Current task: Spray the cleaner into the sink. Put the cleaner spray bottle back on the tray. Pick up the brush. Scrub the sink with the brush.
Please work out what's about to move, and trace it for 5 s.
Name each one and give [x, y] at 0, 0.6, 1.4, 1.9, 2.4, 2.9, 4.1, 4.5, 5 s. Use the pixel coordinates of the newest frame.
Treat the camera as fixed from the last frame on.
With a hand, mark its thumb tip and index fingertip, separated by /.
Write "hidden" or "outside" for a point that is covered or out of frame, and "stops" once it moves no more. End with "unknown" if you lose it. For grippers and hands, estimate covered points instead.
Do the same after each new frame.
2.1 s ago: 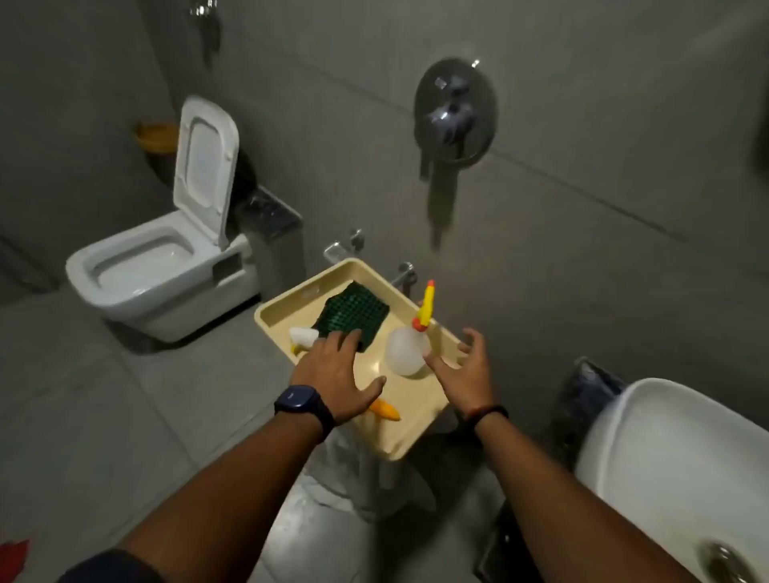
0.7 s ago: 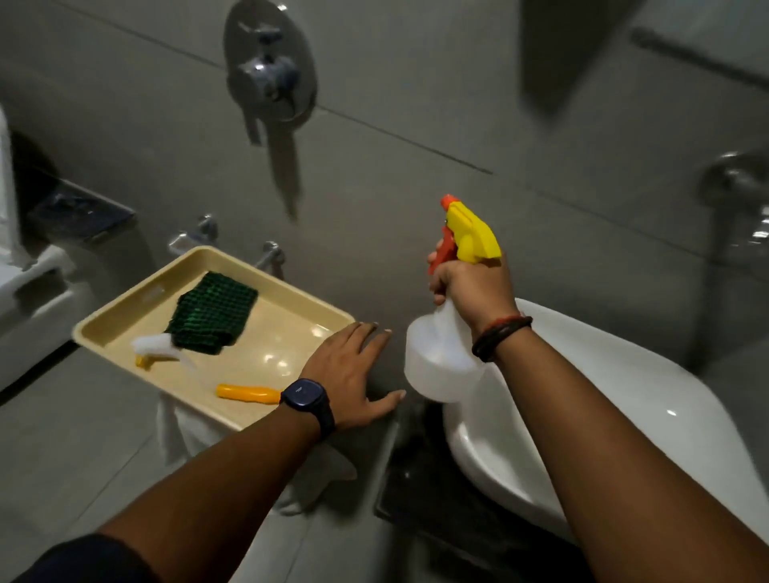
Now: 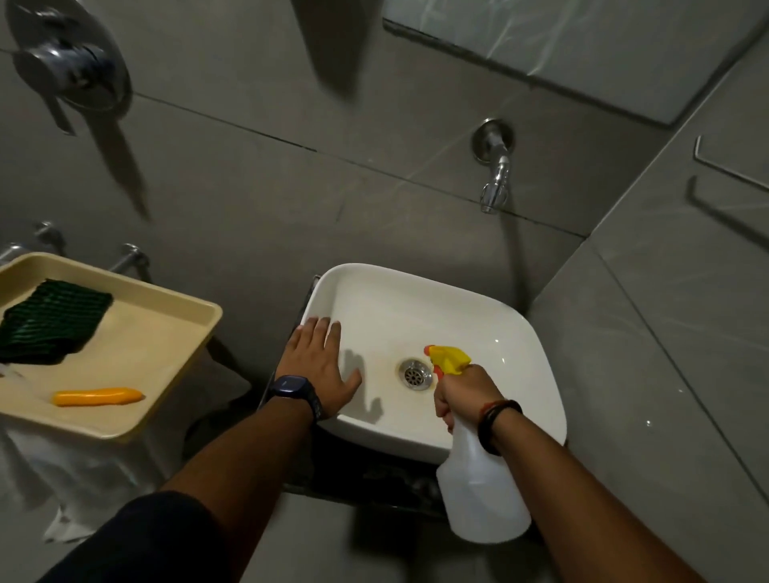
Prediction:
white spray bottle with yellow and red trigger: [473, 463] [468, 449] [498, 435] [497, 454] [220, 318] [110, 303] [132, 310] stops
white brush with orange handle: [50, 397] [50, 397] [50, 397] [50, 397] [50, 397] [50, 397] [52, 359] [174, 320] [433, 378]
left hand: [360, 365]/[336, 317] [360, 366]/[344, 318] [362, 367]/[344, 317] [363, 370]/[344, 321] [166, 357]/[130, 323] [1, 366]/outside [0, 359]/outside [122, 336]/[78, 307] [367, 351]/[331, 308]
right hand: [447, 399]/[421, 354] [439, 383]/[410, 350] [479, 364]/[471, 354] [473, 376]/[454, 343] [213, 248]/[211, 203] [106, 268]/[103, 240] [63, 369]/[83, 377] [189, 313]/[196, 348] [439, 372]/[453, 404]

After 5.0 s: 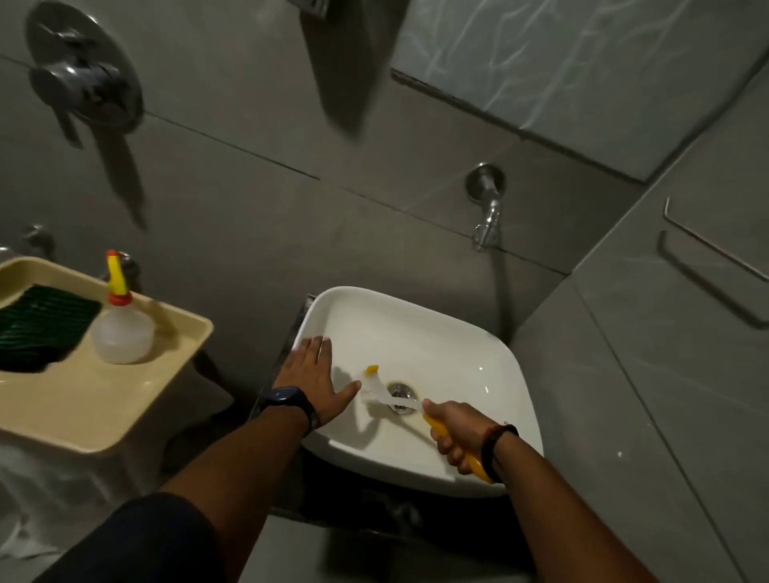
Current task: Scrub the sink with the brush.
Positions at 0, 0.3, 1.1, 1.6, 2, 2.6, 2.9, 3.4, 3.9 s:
white brush with orange handle: [421, 408] [407, 387] [405, 429] [447, 396] [446, 441] [396, 411] [441, 437] [406, 439] [444, 409]
right hand: [426, 401]/[439, 433] [407, 376]/[407, 406] [407, 414]/[419, 446] [445, 388]/[446, 417] [445, 428]/[454, 461] [394, 404]/[407, 432] [437, 425]/[451, 458] [403, 426]/[422, 462] [440, 402]/[450, 428]

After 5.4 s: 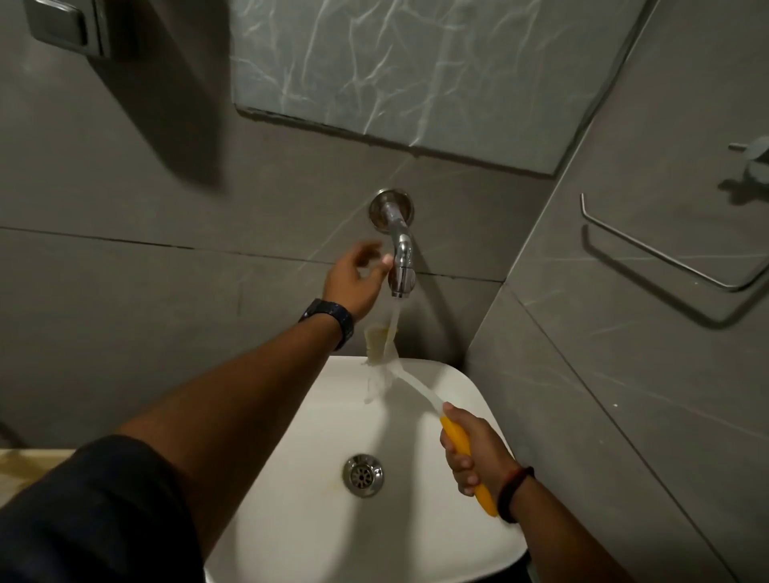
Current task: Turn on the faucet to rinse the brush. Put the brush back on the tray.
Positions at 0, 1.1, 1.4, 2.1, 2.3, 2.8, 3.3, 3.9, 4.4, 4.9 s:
white brush with orange handle: [437, 405] [462, 407] [459, 405] [454, 404] [449, 403] [460, 402] [470, 412] [464, 424] [438, 421] outside
left hand: [388, 257]/[384, 248] [415, 252]/[406, 219] [414, 251]/[405, 219] [414, 255]/[407, 220] [413, 273]/[400, 219] [416, 273]/[399, 215] [417, 270]/[398, 210] [416, 269]/[399, 214] [346, 317]/[314, 273] outside
right hand: [443, 404]/[456, 450] [463, 404]/[475, 457] [463, 399]/[468, 450] [460, 399]/[462, 454] [454, 398]/[459, 453] [462, 400]/[476, 459] [473, 411]/[502, 463] [467, 416]/[500, 463] [438, 428]/[464, 473] outside

